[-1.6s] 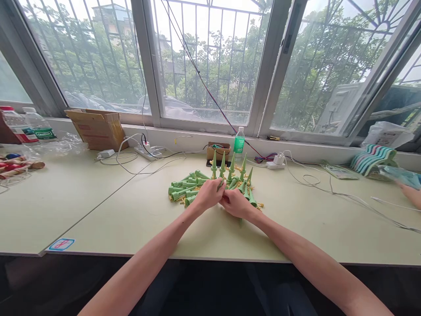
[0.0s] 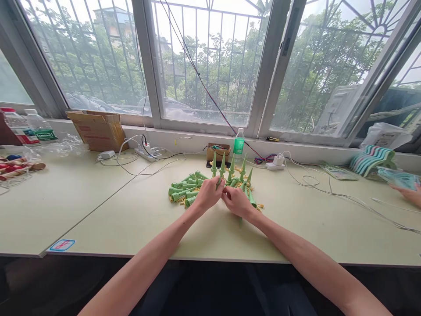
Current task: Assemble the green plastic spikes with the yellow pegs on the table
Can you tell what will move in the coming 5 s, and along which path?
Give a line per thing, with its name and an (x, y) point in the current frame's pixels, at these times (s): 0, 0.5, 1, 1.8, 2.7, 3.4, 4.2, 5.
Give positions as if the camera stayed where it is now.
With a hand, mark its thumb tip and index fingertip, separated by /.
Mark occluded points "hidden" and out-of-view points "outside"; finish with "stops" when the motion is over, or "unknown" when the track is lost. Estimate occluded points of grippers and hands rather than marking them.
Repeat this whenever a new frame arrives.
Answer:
green plastic spike: (219, 183) (219, 182) (219, 183) (219, 178) (219, 182) (192, 161) (203, 172) (203, 173)
left hand: (225, 181)/(221, 189) (224, 180)/(222, 187) (224, 181)/(222, 186) (222, 182)/(220, 185) (221, 183)/(225, 184) (197, 162)/(197, 167) (205, 167)/(203, 171) (204, 163)/(202, 165)
right hand: (222, 193)/(224, 199) (222, 191)/(226, 198) (223, 188)/(229, 196) (223, 186)/(226, 195) (221, 191)/(221, 191) (222, 188)/(221, 190) (221, 191)/(220, 196) (219, 193)/(219, 198)

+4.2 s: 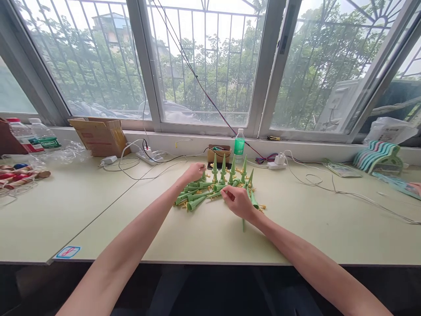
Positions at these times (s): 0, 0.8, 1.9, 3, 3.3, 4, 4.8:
green plastic spike: hidden hidden (195, 179) (226, 180) (226, 187) (217, 181) (210, 175)
left hand: (206, 169)/(205, 173) (205, 165)/(203, 167) (195, 176)/(192, 178) (224, 189)/(222, 185) (226, 194)/(225, 195) (219, 187)/(219, 184) (215, 179)/(213, 182)
right hand: (223, 193)/(222, 197) (221, 195)/(221, 200) (220, 197)/(220, 203) (228, 186)/(225, 187) (229, 185)/(226, 189) (228, 187)/(225, 186) (223, 197)/(222, 193)

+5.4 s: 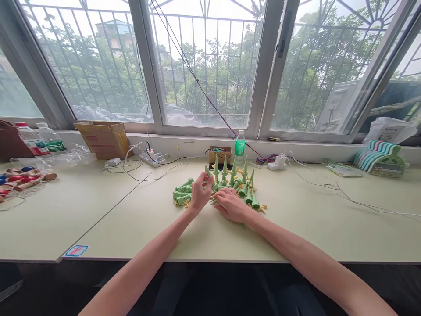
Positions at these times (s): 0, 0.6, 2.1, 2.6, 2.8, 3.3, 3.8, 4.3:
green plastic spike: (209, 175) (211, 178) (214, 181) (216, 183) stops
small yellow peg: hidden (212, 208) (222, 187) stops
left hand: (213, 177)/(212, 180) (215, 179)/(216, 180) (216, 182)/(216, 184) (218, 185)/(218, 186) (219, 185)/(217, 187) stops
right hand: (215, 206)/(212, 202) (213, 212)/(207, 208) (225, 190)/(221, 191) stops

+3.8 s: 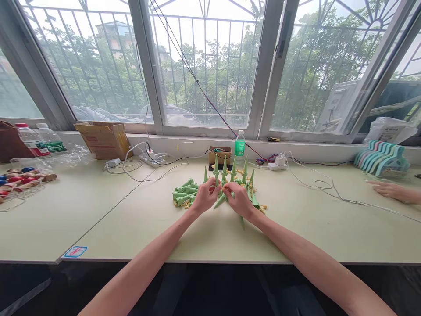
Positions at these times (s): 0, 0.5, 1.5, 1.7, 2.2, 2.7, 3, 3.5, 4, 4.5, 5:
right hand: (225, 190)/(223, 192) (225, 190)/(224, 193) (224, 190)/(223, 194) (224, 189)/(223, 194) (223, 192)/(221, 185) (223, 193)/(219, 190) (223, 195)/(219, 193) (225, 194)/(221, 193) (226, 194)/(225, 199) (227, 192)/(231, 202) (227, 193)/(229, 200)

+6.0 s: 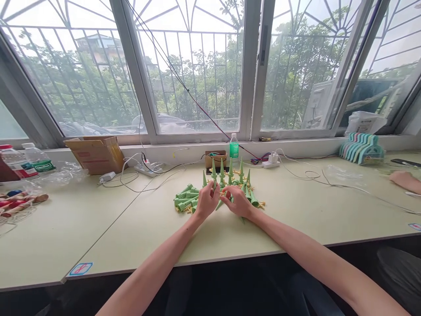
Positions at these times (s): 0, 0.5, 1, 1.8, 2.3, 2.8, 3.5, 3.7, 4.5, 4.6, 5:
right hand: (221, 197)/(222, 195) (224, 193)/(225, 198) (224, 192)/(226, 198) (223, 196)/(221, 192) (224, 195)/(224, 199) (225, 191)/(229, 200) (225, 193)/(227, 199) (226, 192)/(231, 201) (223, 195)/(224, 193) stops

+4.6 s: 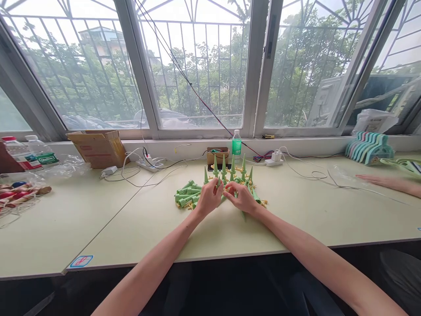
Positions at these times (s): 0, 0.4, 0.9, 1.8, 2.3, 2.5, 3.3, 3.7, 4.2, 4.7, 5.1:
left hand: (223, 185)/(221, 189) (224, 186)/(221, 190) (224, 185)/(222, 190) (224, 185)/(222, 190) (225, 185)/(222, 190) (225, 186)/(221, 191) (224, 184)/(221, 190) (225, 185)/(221, 191) (226, 189)/(222, 193) (230, 195)/(228, 188) (231, 195)/(227, 188)
right hand: (224, 193)/(225, 190) (226, 190)/(226, 192) (227, 187)/(228, 193) (227, 191)/(225, 186) (227, 191)/(224, 189) (227, 190)/(227, 195) (227, 189)/(226, 191) (227, 189)/(225, 191) (229, 189)/(226, 192) stops

